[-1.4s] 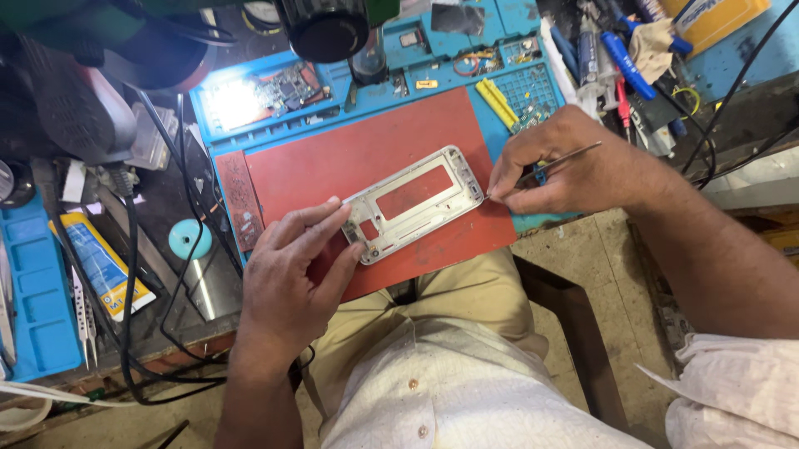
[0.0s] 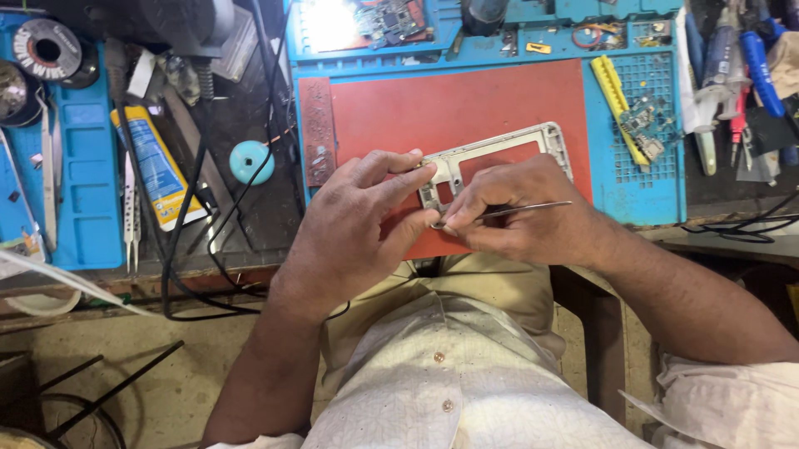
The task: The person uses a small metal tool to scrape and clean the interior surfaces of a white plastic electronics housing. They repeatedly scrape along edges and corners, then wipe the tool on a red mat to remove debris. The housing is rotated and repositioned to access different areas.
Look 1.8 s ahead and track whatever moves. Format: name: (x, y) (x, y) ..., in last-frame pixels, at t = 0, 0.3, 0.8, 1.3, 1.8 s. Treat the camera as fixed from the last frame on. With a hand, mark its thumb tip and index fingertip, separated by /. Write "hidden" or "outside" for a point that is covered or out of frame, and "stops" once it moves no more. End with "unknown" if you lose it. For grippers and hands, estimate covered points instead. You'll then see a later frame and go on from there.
thin metal scraping tool: (512, 210) (551, 203) (656, 173) (625, 174) (522, 197)
left hand: (426, 217)/(429, 166) (430, 217)/(432, 168) (429, 220)/(431, 170) (427, 218)/(428, 169) (418, 225)/(413, 132)
right hand: (453, 237)/(455, 224) (493, 233)/(498, 217) (589, 208)/(586, 192) (564, 206)/(561, 194) (477, 230)/(476, 220)

